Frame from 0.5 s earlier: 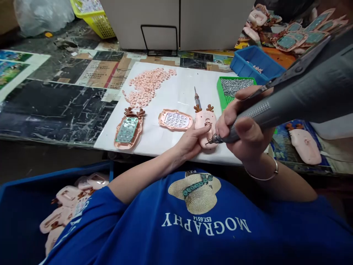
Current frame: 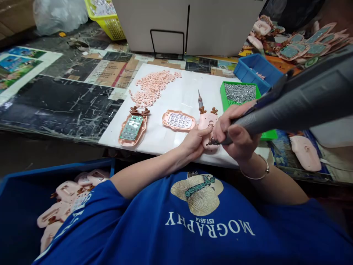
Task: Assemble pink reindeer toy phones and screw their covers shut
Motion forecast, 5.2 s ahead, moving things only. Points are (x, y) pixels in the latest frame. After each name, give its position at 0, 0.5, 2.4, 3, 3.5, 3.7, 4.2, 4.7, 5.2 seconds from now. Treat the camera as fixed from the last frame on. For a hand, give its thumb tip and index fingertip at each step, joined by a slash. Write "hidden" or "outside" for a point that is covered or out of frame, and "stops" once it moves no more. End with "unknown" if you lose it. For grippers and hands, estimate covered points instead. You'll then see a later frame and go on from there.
grey electric screwdriver: (292, 105) (310, 111) hidden hidden hidden hidden hidden hidden hidden
pink reindeer toy phone: (208, 130) (194, 119) hidden hidden hidden hidden hidden hidden hidden
pink antlered phone shell with circuit board: (133, 128) (133, 128) (133, 128) (158, 124) (180, 135) (198, 116) (177, 120) stops
left hand: (219, 127)/(216, 123) (204, 121)/(200, 109) (80, 142)/(80, 134) (148, 133)/(136, 111) (179, 150)/(178, 124) (160, 140)/(155, 119) (143, 131)/(146, 124) (147, 133)/(150, 127) (152, 134)/(154, 125)
right hand: (230, 123)/(228, 118) (216, 154)/(243, 108) (164, 128)/(163, 116) (160, 125)/(152, 120) (173, 144)/(159, 133) (195, 108)/(181, 105) (175, 126)/(167, 113) (172, 128)/(168, 117) (173, 130)/(168, 116)

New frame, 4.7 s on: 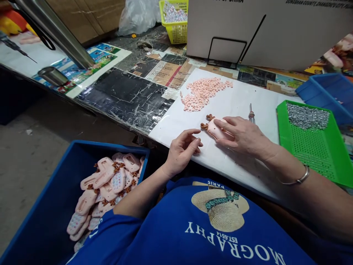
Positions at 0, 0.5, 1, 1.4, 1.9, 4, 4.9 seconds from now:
pink antlered phone shell with circuit board: (220, 132) (218, 131) (220, 142) (232, 163) (232, 175) (248, 188) (273, 175)
left hand: (200, 140)/(200, 133) (204, 141)/(203, 132) (219, 139)/(225, 143) (229, 157)/(230, 150) (236, 166)/(233, 159) (270, 194)/(264, 185) (301, 174)/(283, 162)
right hand: (216, 138)/(213, 125) (216, 140)/(213, 124) (216, 153)/(218, 127) (238, 150)/(236, 144) (238, 161)/(234, 159) unknown

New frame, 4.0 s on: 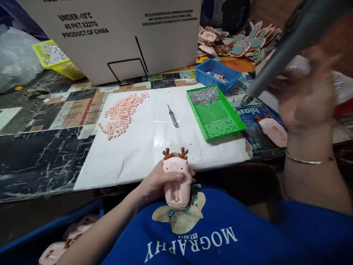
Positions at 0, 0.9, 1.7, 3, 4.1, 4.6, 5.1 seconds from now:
grey electric screwdriver: (284, 50) (276, 60) (276, 61) (273, 70) (258, 55) (207, 91) (203, 94)
pink antlered phone shell with circuit board: (176, 180) (197, 154) (195, 154) (195, 155) stops
left hand: (185, 177)/(188, 169) (204, 145)/(199, 139) (200, 143)/(198, 140) (200, 142)/(194, 140) (200, 145)/(195, 140) stops

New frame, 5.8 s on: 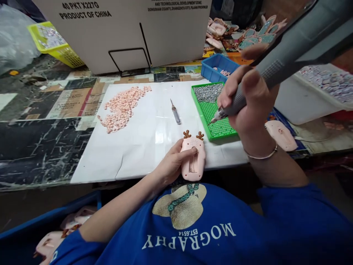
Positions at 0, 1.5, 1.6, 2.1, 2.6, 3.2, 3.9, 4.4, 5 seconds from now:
grey electric screwdriver: (284, 59) (253, 100) (252, 101) (259, 87) (286, 60) (279, 65) (257, 81) (258, 84) (254, 85)
pink antlered phone shell with circuit board: (193, 158) (184, 141) (184, 141) (186, 141) (198, 167) (189, 143) (177, 167) (152, 135) (148, 135)
left hand: (199, 150)/(195, 143) (190, 138)/(184, 128) (190, 138)/(184, 128) (192, 137)/(186, 126) (202, 185)/(203, 169) (196, 156)/(193, 142) (178, 165)/(179, 159) (164, 145)/(160, 138) (155, 142)/(154, 132)
right hand: (236, 80)/(238, 65) (215, 125)/(218, 104) (213, 127)/(216, 106) (205, 132)/(207, 118) (241, 81)/(249, 76) (236, 83)/(242, 82) (245, 78)/(247, 70) (259, 69)/(261, 63) (251, 68)/(260, 59)

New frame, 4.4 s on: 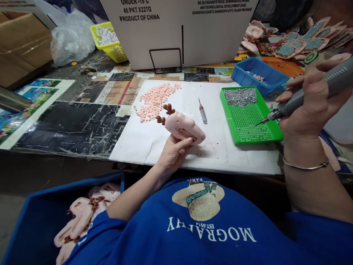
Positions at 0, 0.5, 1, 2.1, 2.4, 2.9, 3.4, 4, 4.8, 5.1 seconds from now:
grey electric screwdriver: (314, 90) (309, 90) outside outside outside outside (342, 109) (317, 77) (273, 81) (263, 83)
pink antlered phone shell with circuit board: (184, 128) (181, 127) (185, 128) (229, 131) (252, 128) (221, 127) (210, 130) (199, 144) (197, 147) (196, 146)
left hand: (195, 139)/(190, 132) (189, 135)/(185, 125) (191, 137)/(187, 126) (232, 122)/(237, 124) (260, 119)/(256, 123) (232, 127)/(225, 120) (219, 125)/(213, 121) (207, 142)/(200, 128) (206, 135)/(204, 138) (199, 132)/(196, 119)
right hand: (320, 74)/(323, 68) (310, 72)/(325, 63) outside (350, 53)/(317, 55) outside outside/(298, 104) (278, 120)/(268, 111) (286, 80)/(272, 77) (240, 89)/(237, 86) (230, 94)/(229, 91)

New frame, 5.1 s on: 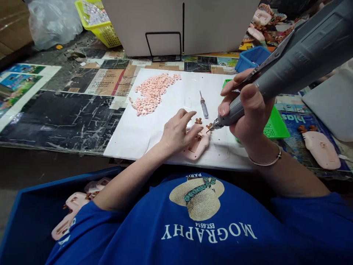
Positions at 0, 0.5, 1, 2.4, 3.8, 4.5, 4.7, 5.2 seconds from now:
grey electric screwdriver: (287, 70) (268, 66) (257, 66) (344, 69) stops
pink antlered phone shell with circuit board: (197, 143) (199, 143) (205, 146) (185, 125) (179, 137) (179, 137) (180, 136) (183, 135)
pink keypad cover: hidden hidden hidden (189, 126) (180, 133) (178, 134) (179, 134) (184, 132)
small manual screwdriver: (204, 105) (204, 105) (204, 105) (204, 105) (204, 105) (204, 105) (204, 105) (201, 97)
left hand: (200, 127)/(197, 113) (207, 142)/(202, 127) (212, 145)/(204, 127) (185, 121)/(188, 110) (173, 135)/(168, 117) (181, 142)/(165, 116) (183, 144)/(165, 114) (179, 136)/(164, 117)
right hand: (243, 84)/(239, 81) (225, 94)/(224, 92) (213, 91)/(215, 86) (238, 127)/(234, 104) (192, 151)/(180, 137) (189, 143)/(181, 143) (190, 144)/(185, 147) (203, 103)/(200, 100)

